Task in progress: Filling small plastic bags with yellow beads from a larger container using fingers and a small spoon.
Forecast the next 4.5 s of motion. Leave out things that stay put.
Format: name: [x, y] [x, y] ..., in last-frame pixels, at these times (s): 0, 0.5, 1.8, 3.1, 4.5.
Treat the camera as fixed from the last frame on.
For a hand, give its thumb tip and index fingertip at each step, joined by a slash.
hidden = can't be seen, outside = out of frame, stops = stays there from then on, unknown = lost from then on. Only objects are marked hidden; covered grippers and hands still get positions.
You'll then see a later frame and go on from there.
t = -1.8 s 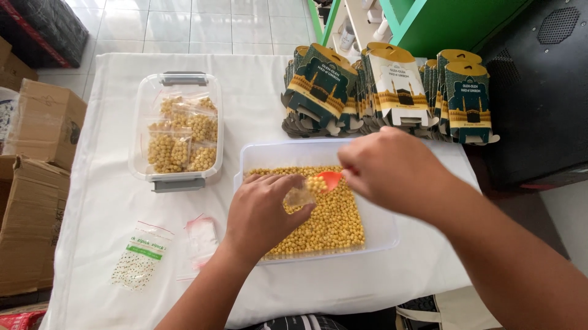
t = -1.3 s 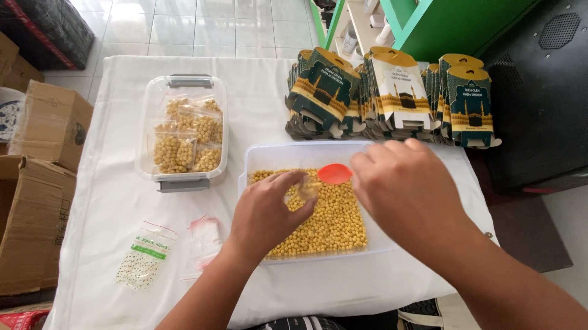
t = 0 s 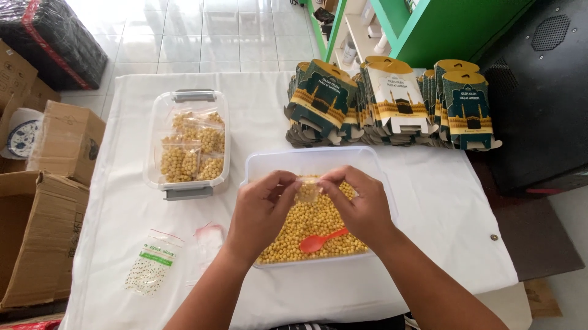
small clear zip bag: [195, 269] [195, 269] [195, 269] [195, 288] [312, 191]
left hand: [295, 186]/[300, 182] [301, 189]/[303, 190] [292, 186]/[292, 188] [200, 288]/[199, 276] [311, 187]/[316, 171]
right hand: [321, 183]/[320, 184] [317, 189]/[317, 192] [314, 188]/[316, 190] [314, 204]/[321, 207] [316, 190]/[317, 196]

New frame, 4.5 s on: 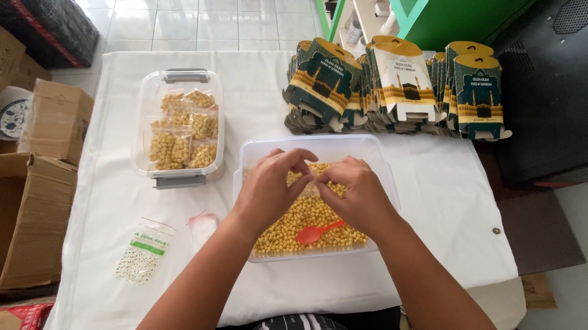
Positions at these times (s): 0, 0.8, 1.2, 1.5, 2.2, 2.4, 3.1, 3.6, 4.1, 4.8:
small clear zip bag: [311, 184] [315, 182] [317, 179] [317, 183] [322, 186] [319, 184] [313, 179] [315, 183] [311, 181] [303, 174]
left hand: [310, 180]/[315, 162] [316, 180]/[317, 180] [317, 182]/[312, 190] [316, 186]/[310, 199] [316, 196]/[308, 201] [316, 194]/[308, 201] [310, 184]/[301, 193] [319, 195]/[321, 170] [321, 190]/[320, 166] [314, 180]/[311, 157]
right hand: [315, 183]/[315, 189] [312, 181]/[317, 190] [315, 182]/[318, 192] [315, 183]/[319, 193] [320, 186]/[329, 188] [316, 183]/[319, 187] [318, 183]/[314, 188] [314, 185]/[319, 192] [312, 181]/[315, 187] [324, 179]/[328, 190]

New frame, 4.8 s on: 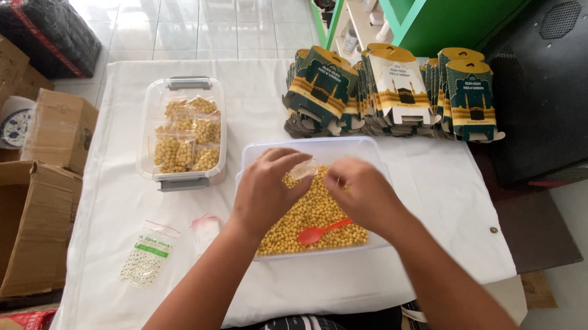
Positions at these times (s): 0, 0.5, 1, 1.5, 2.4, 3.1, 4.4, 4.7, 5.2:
small red plastic spoon: [317, 234] [309, 230] [304, 233] [342, 186] [325, 214] [328, 210] [305, 213] [307, 232] [346, 183]
small clear zip bag: [302, 171] [304, 162] [303, 165] [304, 177] [301, 163] [303, 178] [304, 158] [303, 163] [302, 178]
left hand: [313, 179]/[310, 157] [311, 175]/[301, 154] [311, 176]/[305, 152] [314, 185]/[306, 166] [313, 178]/[305, 153] [316, 189]/[310, 164] [312, 171]/[302, 146] [312, 173]/[303, 148] [314, 187]/[308, 163]
right hand: [323, 178]/[327, 189] [329, 227]/[328, 228] [319, 231]/[320, 233] [359, 181]/[355, 190] [340, 201]/[343, 210] [343, 204]/[338, 209] [324, 200]/[320, 203] [322, 226]/[319, 228] [362, 175]/[359, 180]

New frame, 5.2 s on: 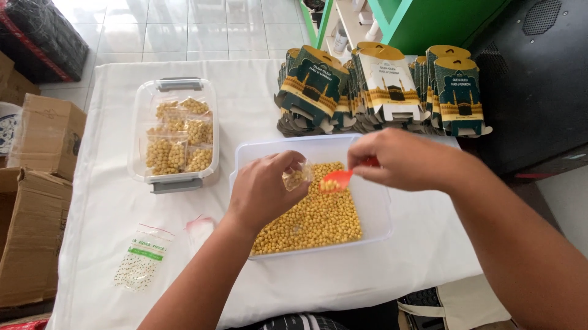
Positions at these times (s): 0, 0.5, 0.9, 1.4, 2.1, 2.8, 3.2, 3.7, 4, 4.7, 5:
small red plastic spoon: [340, 179] [317, 158] [318, 210] [329, 198] [333, 155] [314, 229] stops
small clear zip bag: [297, 176] [298, 175] [296, 158] [296, 173] [296, 174] [302, 162] [305, 168] [306, 160] [305, 173] [310, 176] [309, 179]
left hand: [309, 184]/[302, 161] [306, 184]/[297, 164] [308, 168]/[296, 144] [305, 179]/[301, 159] [308, 183]/[298, 160] [313, 170]/[297, 151] [296, 156]/[301, 151] [299, 155]/[301, 153] [300, 159]/[299, 160] [305, 165]/[303, 166] [308, 167]/[305, 171]
right hand: [355, 171]/[353, 176] [336, 153]/[346, 164] [327, 200]/[330, 208] [342, 192]/[336, 195] [356, 151]/[363, 161] [300, 172]/[309, 177] [314, 159]/[316, 161] [319, 153]/[318, 153] [313, 159]/[315, 162] [314, 163]/[316, 167] [310, 167]/[312, 171]

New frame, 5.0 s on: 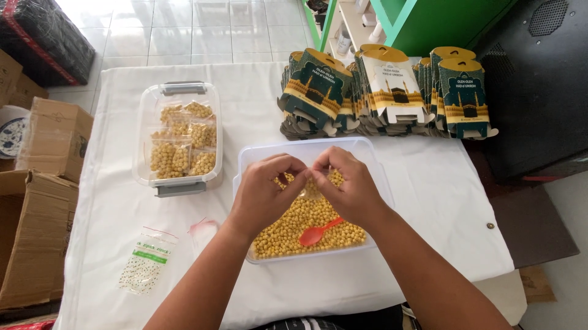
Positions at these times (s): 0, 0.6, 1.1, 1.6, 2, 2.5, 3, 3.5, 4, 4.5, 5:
small clear zip bag: hidden hidden hidden hidden [201, 251] [200, 256] [185, 257] [228, 211] [304, 181] [305, 176] [308, 173]
left hand: [309, 173]/[307, 177] [292, 160]/[290, 164] [185, 103]/[178, 94] [209, 252]/[208, 241] [199, 272]/[200, 275] [197, 274]/[193, 278] [171, 266]/[173, 258] [225, 202]/[233, 194] [302, 175]/[303, 169] [304, 177]/[295, 168] [307, 174]/[308, 174]
right hand: [312, 173]/[314, 176] [311, 169]/[314, 169] [300, 181]/[307, 174] [300, 189]/[308, 184] [305, 189]/[312, 188] [304, 191]/[312, 189] [304, 192]/[311, 191] [299, 189]/[305, 183] [305, 178]/[309, 180] [310, 177]/[316, 183] [305, 180]/[313, 184]

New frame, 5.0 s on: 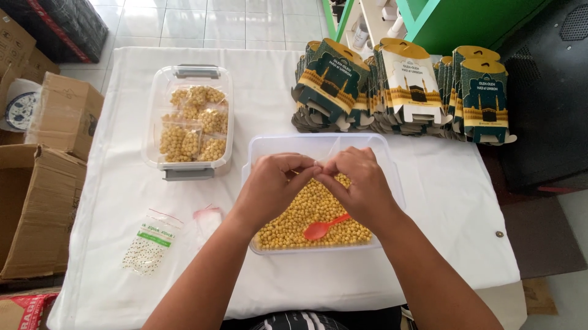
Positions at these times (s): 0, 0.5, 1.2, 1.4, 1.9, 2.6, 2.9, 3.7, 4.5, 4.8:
small red plastic spoon: [322, 229] [322, 229] [322, 229] [322, 229] [322, 229] [322, 229] [320, 229] hidden [336, 200] [338, 170]
small clear zip bag: [319, 168] [323, 173] [321, 172] [319, 169] [322, 171] [312, 177] [308, 170] [303, 168] [301, 175] [305, 182]
left hand: [318, 169]/[319, 168] [315, 178]/[321, 180] [315, 182]/[311, 189] [317, 187]/[312, 188] [326, 187]/[327, 163] [325, 184]/[321, 164] [318, 177]/[310, 156] [311, 176]/[311, 148] [315, 182]/[310, 161] [320, 192]/[312, 169]
right hand: [315, 175]/[323, 179] [321, 173]/[329, 183] [322, 175]/[327, 178] [322, 172]/[324, 179] [316, 168]/[327, 184] [341, 165]/[335, 170] [342, 213]/[336, 212] [322, 180]/[324, 186] [348, 188]/[344, 192] [356, 160]/[360, 164]

